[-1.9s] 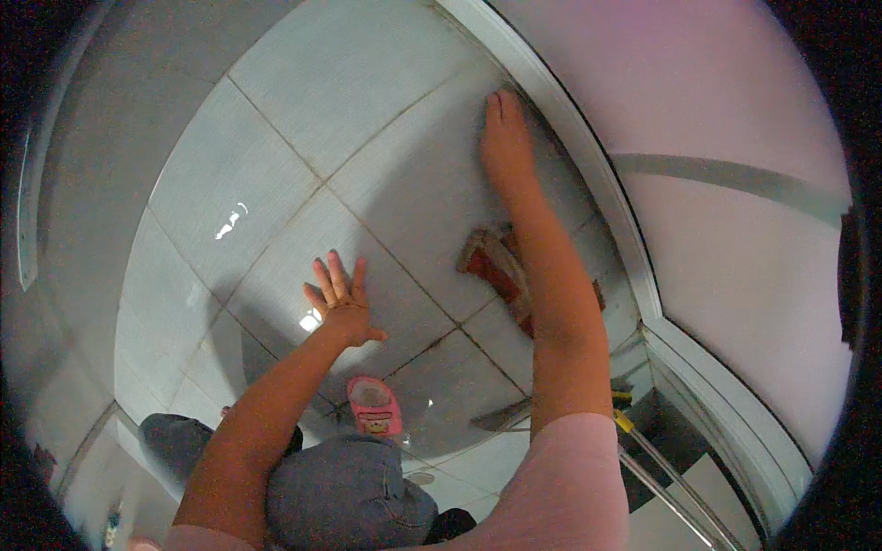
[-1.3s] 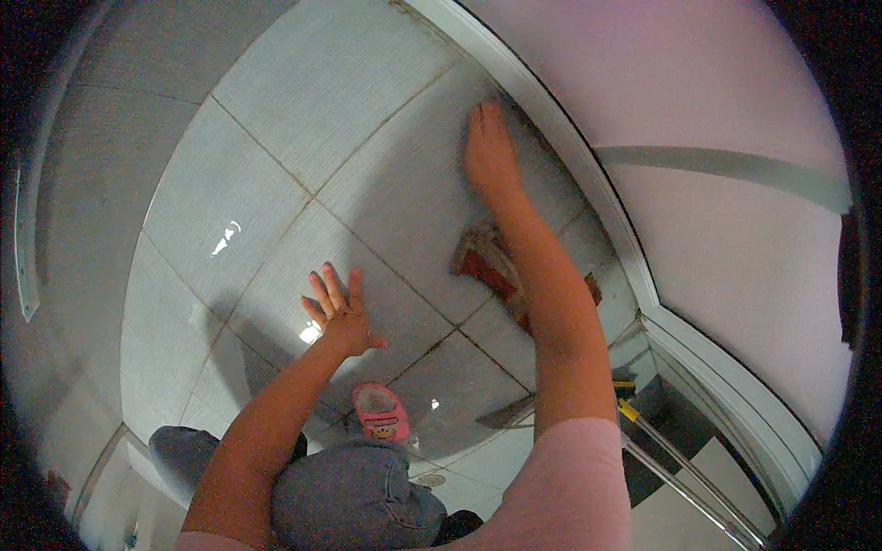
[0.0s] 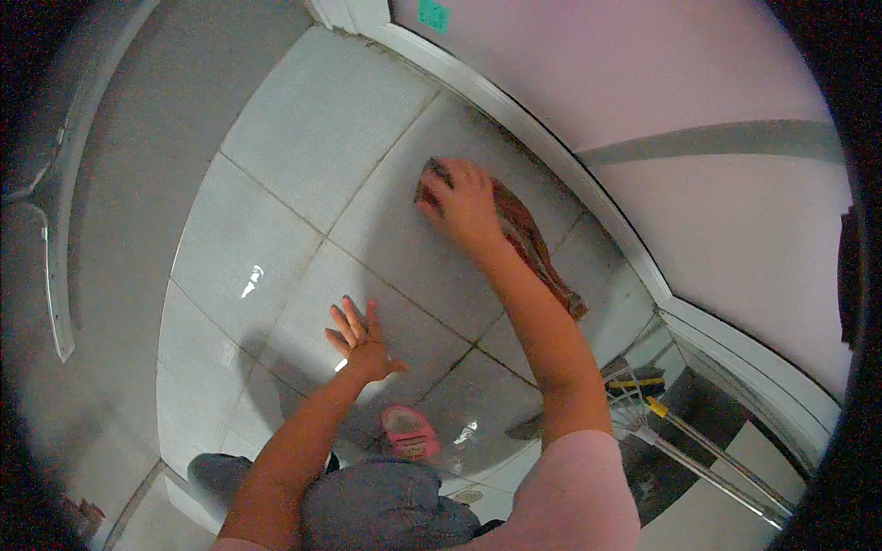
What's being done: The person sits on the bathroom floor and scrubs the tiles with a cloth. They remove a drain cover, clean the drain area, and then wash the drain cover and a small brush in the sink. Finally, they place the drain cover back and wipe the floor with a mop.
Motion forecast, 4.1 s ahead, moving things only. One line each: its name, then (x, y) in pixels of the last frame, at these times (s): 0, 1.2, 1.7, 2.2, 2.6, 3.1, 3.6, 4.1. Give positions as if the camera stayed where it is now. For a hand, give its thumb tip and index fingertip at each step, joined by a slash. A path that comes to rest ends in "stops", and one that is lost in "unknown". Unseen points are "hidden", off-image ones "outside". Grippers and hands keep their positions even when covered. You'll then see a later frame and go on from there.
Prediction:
red and beige cleaning cloth: (507, 220) (561, 331) (589, 272) (579, 261) (587, 263) (594, 267) (600, 276) (526, 289)
left hand: (405, 370)/(365, 302) (394, 363)/(350, 293) (372, 355)/(356, 303) (369, 355)/(351, 298) (368, 353)/(350, 298) (368, 356)/(346, 298) (369, 353)/(351, 296) (341, 359)/(342, 321)
right hand: (449, 195)/(437, 172) (594, 329)/(604, 307) (596, 296)/(609, 267) (587, 281)/(608, 261) (603, 291)/(627, 275) (610, 300)/(631, 292) (619, 301)/(637, 300) (519, 341)/(540, 325)

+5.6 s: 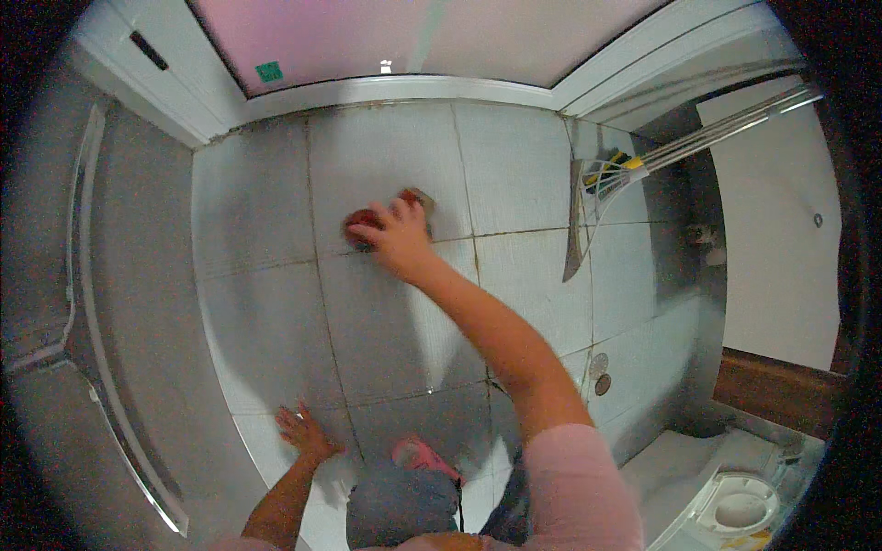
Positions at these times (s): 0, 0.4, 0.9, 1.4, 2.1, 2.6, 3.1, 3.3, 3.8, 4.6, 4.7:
red and beige cleaning cloth: (387, 220) (470, 258) (505, 252) (513, 191) (563, 354) (491, 303) (547, 400) (564, 324) (548, 342) (467, 365) (472, 377)
left hand: (346, 447)/(293, 404) (351, 455)/(296, 403) (341, 448)/(284, 404) (334, 447)/(278, 408) (340, 417)/(334, 400) (410, 457)/(402, 446) (423, 453)/(418, 441) (428, 456)/(423, 444) (430, 458)/(425, 446) (438, 455)/(433, 445) (439, 456)/(434, 446)
right hand: (376, 247)/(358, 224) (458, 289)/(451, 266) (512, 271)/(501, 255) (494, 208)/(499, 188) (560, 371)/(555, 358) (482, 330)/(474, 315) (556, 414)/(543, 409) (572, 333)/(565, 315) (551, 355)/(548, 335) (466, 386)/(453, 371) (471, 395)/(458, 382)

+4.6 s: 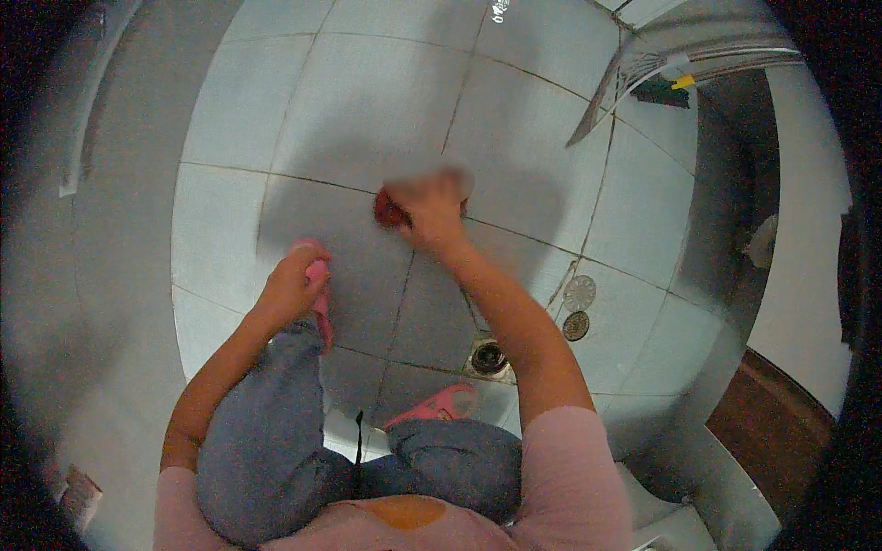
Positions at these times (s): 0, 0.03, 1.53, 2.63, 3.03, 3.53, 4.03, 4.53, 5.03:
red and beige cleaning cloth: (419, 197) (419, 215) (453, 310) (458, 318) (459, 275) (439, 279) (445, 200) (486, 97) (462, 237)
left hand: (323, 269)/(326, 255) (323, 270)/(326, 256) (403, 239)/(425, 211) (407, 241)/(433, 222) (389, 239)/(410, 219) (302, 205)/(314, 185) (346, 223)/(359, 155) (355, 218)/(369, 161) (412, 146)/(432, 96)
right hand: (408, 225)/(399, 192) (409, 240)/(399, 208) (446, 319)/(455, 283) (449, 333)/(460, 296) (448, 289)/(452, 251) (433, 290)/(415, 263) (464, 216)/(447, 184) (482, 117)/(475, 86) (478, 254)/(471, 213)

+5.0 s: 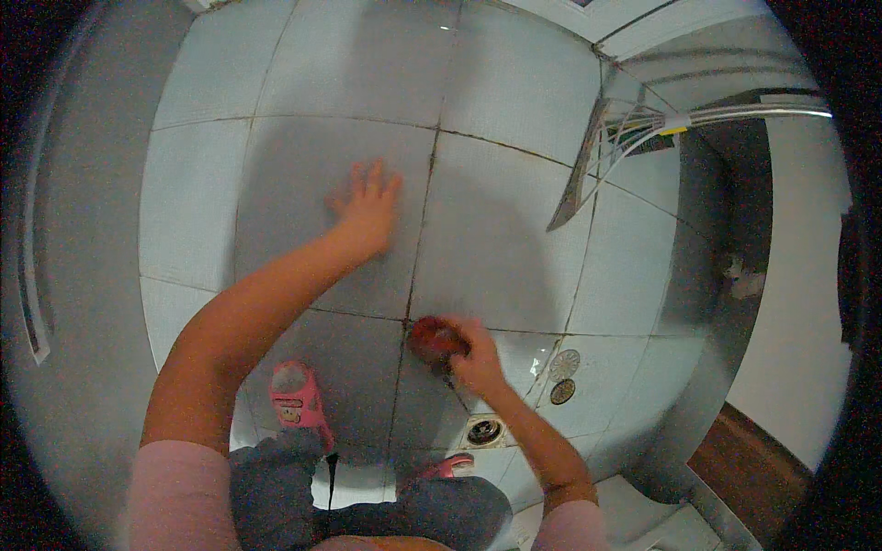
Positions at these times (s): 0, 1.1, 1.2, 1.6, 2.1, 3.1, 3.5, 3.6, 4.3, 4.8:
red and beige cleaning cloth: (441, 340) (434, 313) (434, 313) (434, 313) (441, 329) (453, 387) (391, 321) (345, 292) (332, 186) (489, 336)
right hand: (458, 351)/(449, 313) (515, 189)/(532, 171) (496, 190)/(510, 167) (496, 188)/(504, 164) (451, 347)/(440, 315) (472, 398)/(469, 375) (409, 376)/(408, 346) (412, 371)/(404, 349) (460, 380)/(454, 372) (491, 418)/(491, 406)

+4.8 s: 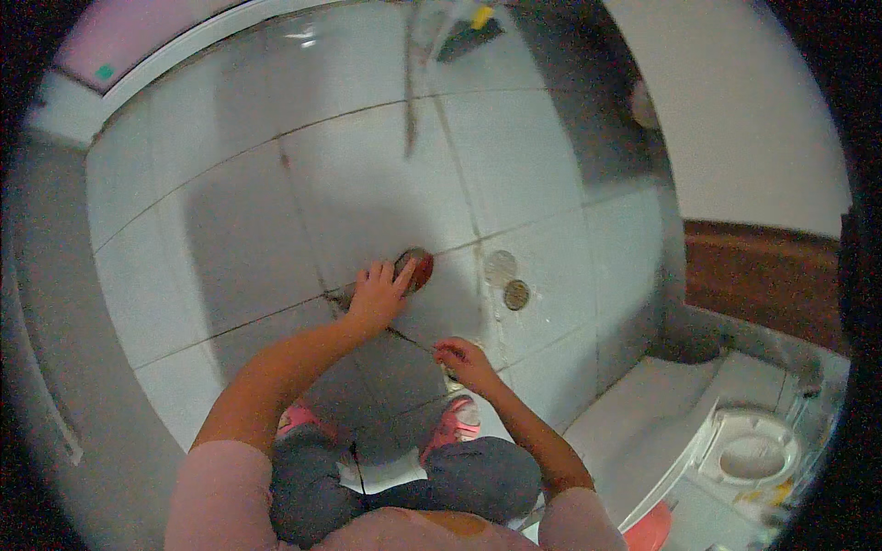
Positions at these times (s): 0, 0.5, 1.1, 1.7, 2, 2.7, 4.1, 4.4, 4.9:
red and beige cleaning cloth: (397, 278) (437, 351) (606, 317) (608, 303) (587, 201) (562, 285) (649, 288) (651, 272) (639, 211)
left hand: (403, 296)/(412, 261) (448, 359)/(443, 326) (395, 275)/(409, 230) (313, 416)/(315, 407) (340, 432)/(345, 425) (447, 251)/(464, 233) (468, 146)/(477, 127) unknown
right hand: (441, 356)/(437, 345) (452, 356)/(444, 330) (596, 310)/(608, 304) (618, 295)/(625, 303) (592, 215)/(603, 202) (572, 296)/(575, 279) (657, 284)/(658, 285) (657, 257)/(662, 259) (638, 214)/(641, 210)

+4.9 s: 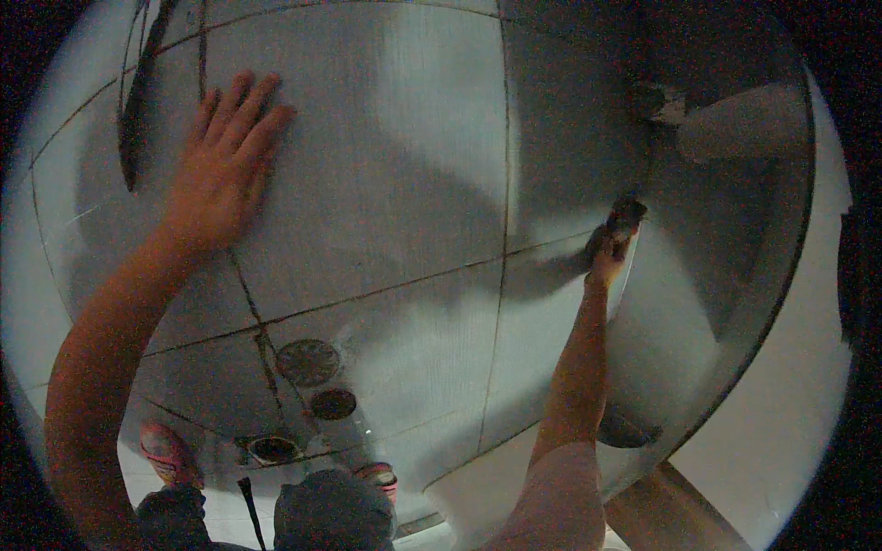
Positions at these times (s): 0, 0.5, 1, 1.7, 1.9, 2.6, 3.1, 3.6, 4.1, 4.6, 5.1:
red and beige cleaning cloth: (617, 230) (600, 310) (637, 200) (556, 190) (571, 174) (575, 73) (595, 181) (530, 95) (578, 190) (585, 159) (609, 87)
left hand: (265, 146)/(287, 104) (283, 160)/(301, 116) (278, 178)/(295, 135) (293, 189)/(314, 143) (294, 194)/(311, 149) (315, 196)/(333, 158) (362, 217)/(384, 174) (394, 231)/(410, 185) (383, 243)/(400, 201) (371, 249)/(390, 207) (371, 258)/(392, 217)
right hand: (614, 236)/(621, 229) (613, 295)/(621, 298) (638, 184)/(651, 176) (550, 223)/(583, 203) (562, 185)/(588, 166) (558, 111)/(560, 84) (602, 176)/(610, 173) (537, 105)/(557, 87) (569, 193)/(601, 176) (575, 151)/(605, 135) (592, 49)/(612, 43)

